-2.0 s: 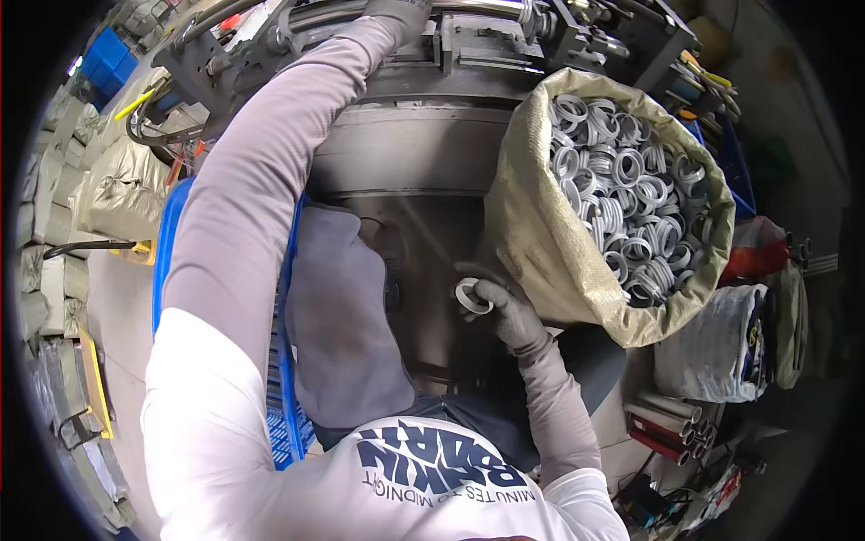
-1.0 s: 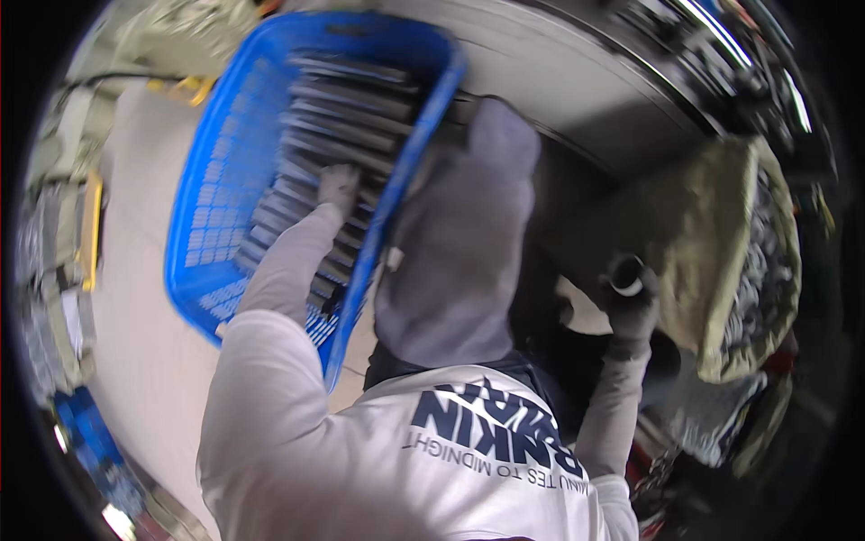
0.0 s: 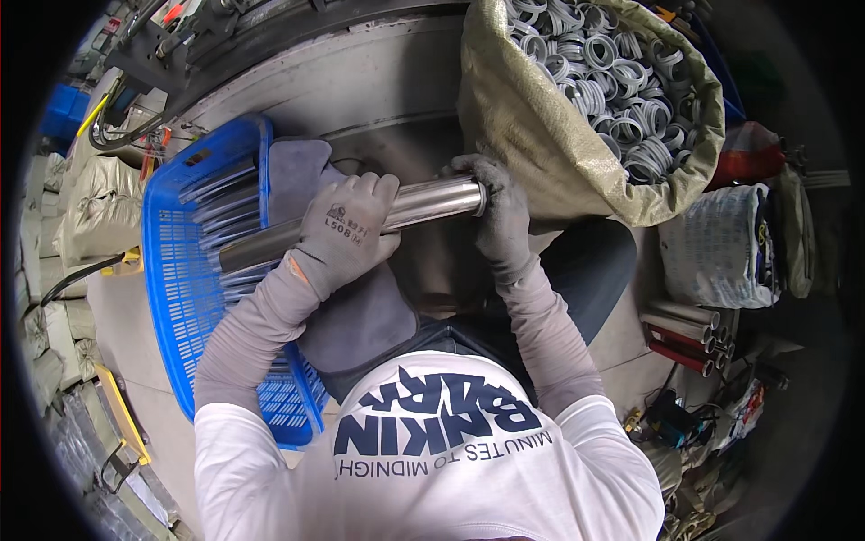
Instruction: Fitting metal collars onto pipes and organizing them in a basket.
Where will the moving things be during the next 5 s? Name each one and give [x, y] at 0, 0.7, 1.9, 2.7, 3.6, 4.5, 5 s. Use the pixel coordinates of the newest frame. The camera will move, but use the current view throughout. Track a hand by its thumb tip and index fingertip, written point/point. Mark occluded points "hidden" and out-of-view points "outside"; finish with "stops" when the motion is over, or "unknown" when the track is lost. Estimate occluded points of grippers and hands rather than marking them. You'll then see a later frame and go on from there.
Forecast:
shiny steel pipe: [354, 220] [343, 147] [353, 199] [362, 214] [343, 208] [303, 119] outside
grey threaded collar: [480, 196] [498, 196] [234, 271] [235, 265] [226, 277] [180, 207] outside
grey threaded collar: hidden hidden [576, 146] [489, 180] [453, 160] [434, 59] outside
grey threaded collar: hidden hidden hidden hidden hidden [502, 170] [467, 200]
left hand: [387, 232]/[387, 193] [310, 183]/[240, 135] [354, 214]/[359, 164] [371, 228]/[378, 179] [347, 230]/[344, 182] [311, 136]/[306, 86] outside
right hand: [458, 189]/[463, 166] [472, 187]/[480, 164] [604, 137]/[568, 117] [500, 156]/[466, 147] [594, 42]/[608, 13] [530, 157]/[504, 159] [477, 190]/[452, 187]

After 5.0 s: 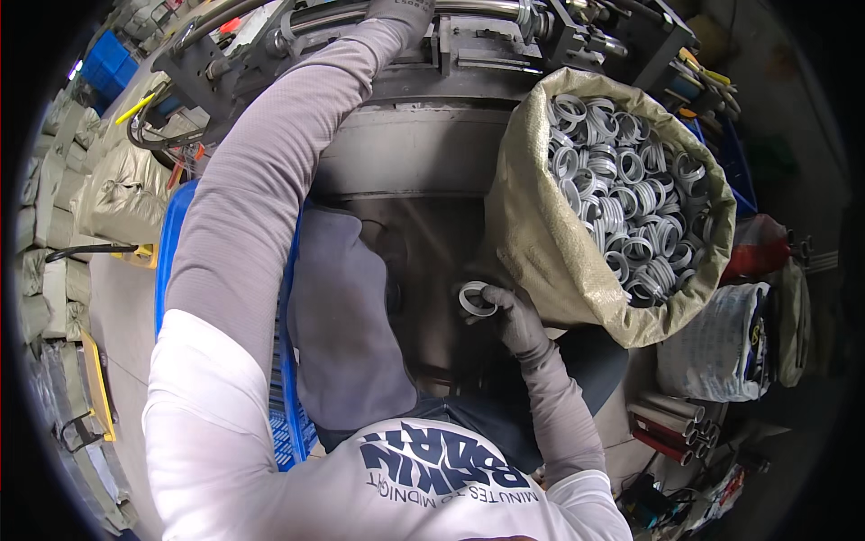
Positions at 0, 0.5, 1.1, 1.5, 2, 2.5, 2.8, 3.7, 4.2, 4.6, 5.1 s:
shiny steel pipe: [406, 8] [465, 6] [465, 6] hidden hidden hidden hidden hidden hidden hidden hidden
shiny steel pipe: hidden hidden [268, 294] [271, 291] [353, 313] [353, 316] [371, 263] [374, 296] [373, 302] [375, 305] [377, 309]
grey threaded collar: [477, 299] [480, 302] [492, 302] [471, 292] [473, 307] [459, 310] [489, 306] [259, 344] [257, 344] [258, 339] [256, 334]
grey threaded collar: hidden hidden hidden hidden hidden hidden hidden [626, 219] [537, 294] [501, 303] [498, 296]
left hand: [409, 15]/outside [333, 139]/[347, 106] [282, 293]/[282, 282] [277, 298]/[267, 288] [388, 323]/[394, 290] [400, 327]/[408, 295] [361, 287]/[324, 231] [379, 308]/[385, 263] [381, 315]/[391, 272] [385, 318]/[396, 276] [390, 324]/[399, 281]
right hand: [487, 292]/[465, 283] [486, 308]/[470, 284] [483, 303]/[481, 287] [491, 266]/[452, 268] [465, 294]/[456, 280] [469, 287]/[457, 282] [484, 291]/[481, 281] [627, 233]/[624, 223] [557, 297]/[532, 259] [497, 323]/[502, 260] [496, 280]/[482, 266]

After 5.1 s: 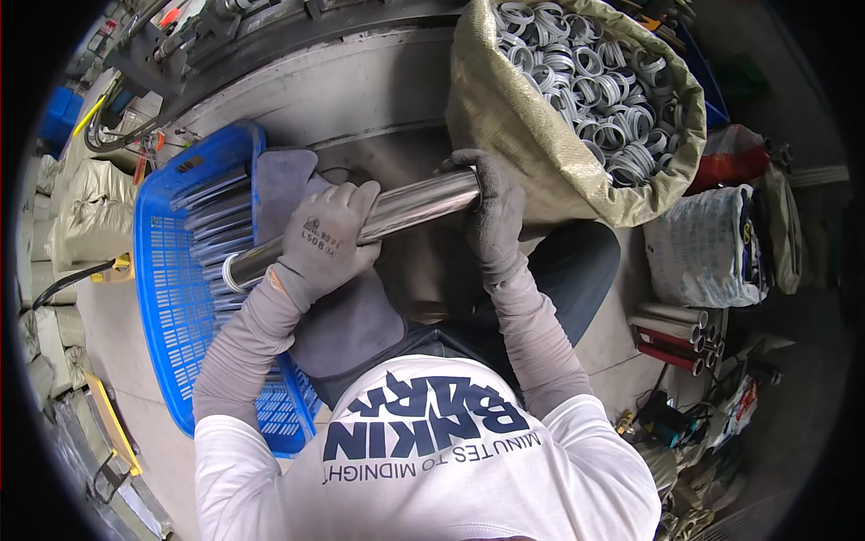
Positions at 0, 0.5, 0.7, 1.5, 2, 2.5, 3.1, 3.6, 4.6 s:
shiny steel pipe: [354, 223] [351, 226] [347, 228] [317, 147] outside outside outside hidden hidden
shiny steel pipe: hidden hidden hidden hidden hidden hidden [248, 275] [265, 279] [300, 241]
grey threaded collar: [232, 272] [230, 270] [230, 270] [197, 218] outside hidden hidden hidden hidden
grey threaded collar: [477, 187] [457, 197] [453, 199] [448, 96] hidden hidden hidden hidden hidden
grey threaded collar: hidden hidden hidden hidden [543, 161] [468, 194] [483, 188] [461, 186] [446, 182]
left hand: [370, 237]/[373, 189] [368, 239]/[370, 198] [366, 239]/[369, 195] [308, 170]/[306, 119] outside [324, 15]/outside [266, 270]/[264, 257] [272, 276]/[273, 272] [332, 246]/[327, 209]
right hand: [472, 167]/[456, 160] [460, 169]/[448, 166] [458, 168]/[449, 164] [641, 152]/[647, 145] [553, 181]/[559, 128] [487, 188]/[464, 172] [488, 180]/[481, 163] [472, 162]/[447, 160] [469, 172]/[448, 166]

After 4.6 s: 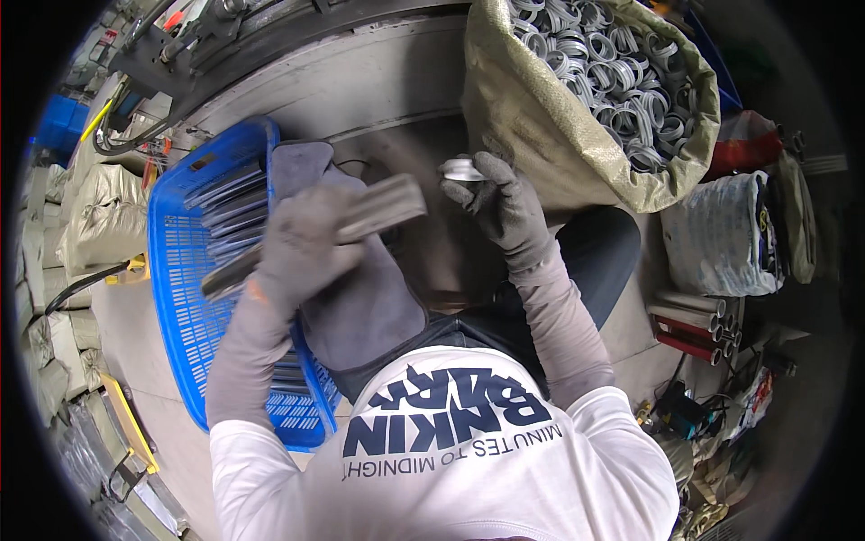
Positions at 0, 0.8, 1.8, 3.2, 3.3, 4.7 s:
shiny steel pipe: [316, 234] [349, 226] [288, 83] [370, 212] [370, 211] outside
grey threaded collar: [462, 170] [465, 196] hidden [246, 267] [247, 267] [202, 30]
grey threaded collar: hidden hidden hidden [495, 170] [494, 170] outside
left hand: [350, 238]/[343, 201] [403, 225]/[398, 198] [299, 135]/[284, 81] [404, 235]/[399, 173] [405, 234]/[400, 173] outside
right hand: [486, 159]/[464, 154] [467, 171]/[448, 169] [640, 121]/[662, 116] [494, 151]/[468, 149] [493, 152]/[469, 150] [655, 115]/[656, 106]

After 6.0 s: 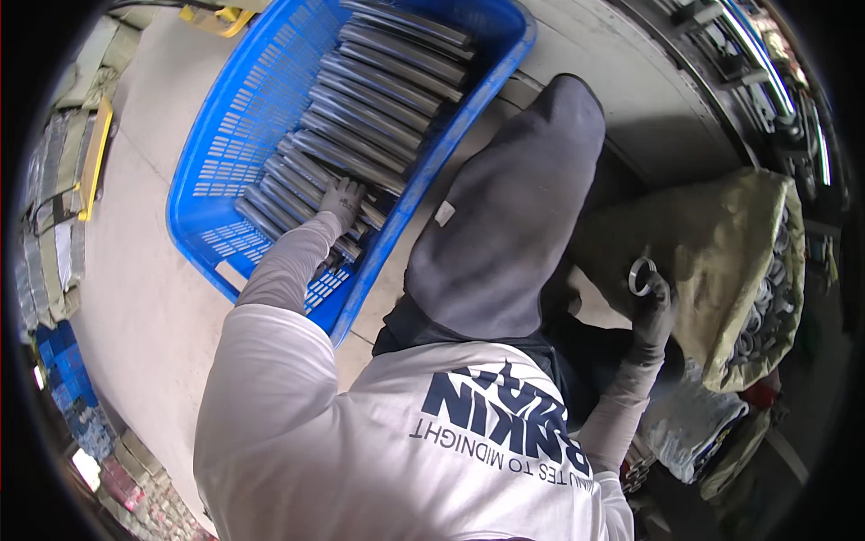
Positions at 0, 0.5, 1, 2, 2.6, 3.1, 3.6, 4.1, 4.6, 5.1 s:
shiny steel pipe: [338, 192] [377, 105] [569, 206] [613, 124] [586, 198] [588, 219] stops
grey threaded collar: [641, 276] [650, 269] [660, 274] [679, 292] [514, 194] [532, 191] [540, 192] [540, 193] [505, 181] [489, 169]
grey threaded collar: hidden hidden hidden hidden hidden [692, 302] [700, 298] [704, 288] [704, 292] [690, 288]
left hand: [355, 205]/[361, 187] [380, 136]/[380, 103] [589, 245]/[636, 215] [659, 84]/[661, 63] [598, 229]/[643, 190] [594, 244]/[641, 216] [596, 244]/[643, 213] [598, 242]/[644, 212] [588, 242]/[633, 213] [586, 240]/[628, 213]
right hand: [657, 278]/[640, 272] [673, 264]/[653, 238] [655, 264]/[668, 248] [693, 286]/[707, 269] [731, 337]/[736, 334] [663, 313]/[709, 264] [682, 317]/[721, 270] [698, 304]/[717, 266] [706, 284]/[703, 254] [707, 271]/[696, 256]

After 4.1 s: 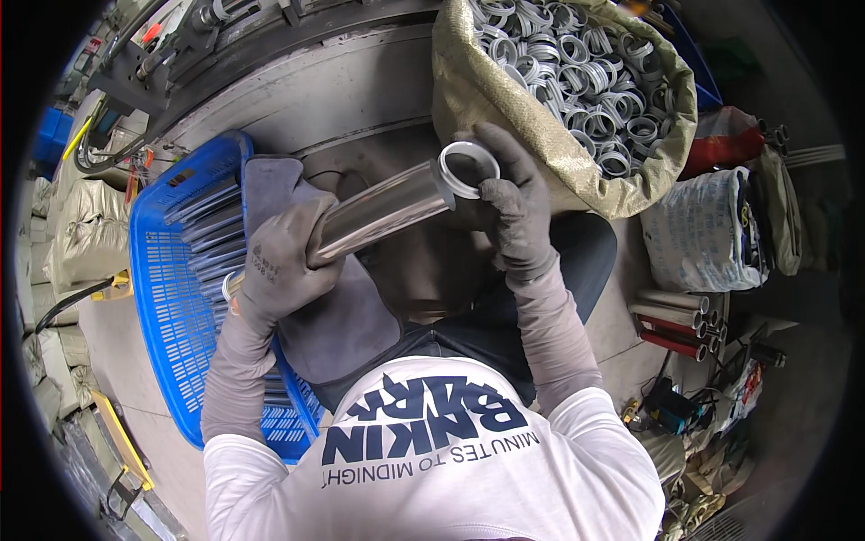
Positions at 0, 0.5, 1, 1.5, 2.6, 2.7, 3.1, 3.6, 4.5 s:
shiny steel pipe: [338, 230] [349, 230] [340, 233] [328, 230] outside outside outside hidden hidden
shiny steel pipe: hidden hidden hidden hidden hidden hidden hidden [256, 335] [330, 242]
grey threaded collar: [469, 169] [459, 176] [454, 187] [437, 175] outside outside hidden hidden hidden
grey threaded collar: hidden hidden hidden hidden [639, 168] [617, 175] [501, 177] [447, 200] [451, 207]
left hand: [332, 251]/[331, 198] [345, 251]/[345, 199] [349, 249]/[346, 202] [323, 263]/[329, 203] outside [282, 62]/[293, 28] [262, 347]/[261, 333] [271, 340]/[264, 328] [376, 241]/[374, 207]
right hand: [478, 188]/[477, 132] [456, 167]/[437, 147] [455, 154]/[436, 156] [501, 144]/[508, 109] [640, 165]/[641, 137] [608, 175]/[609, 148] [507, 198]/[510, 174] [471, 167]/[430, 191] [464, 185]/[432, 196]

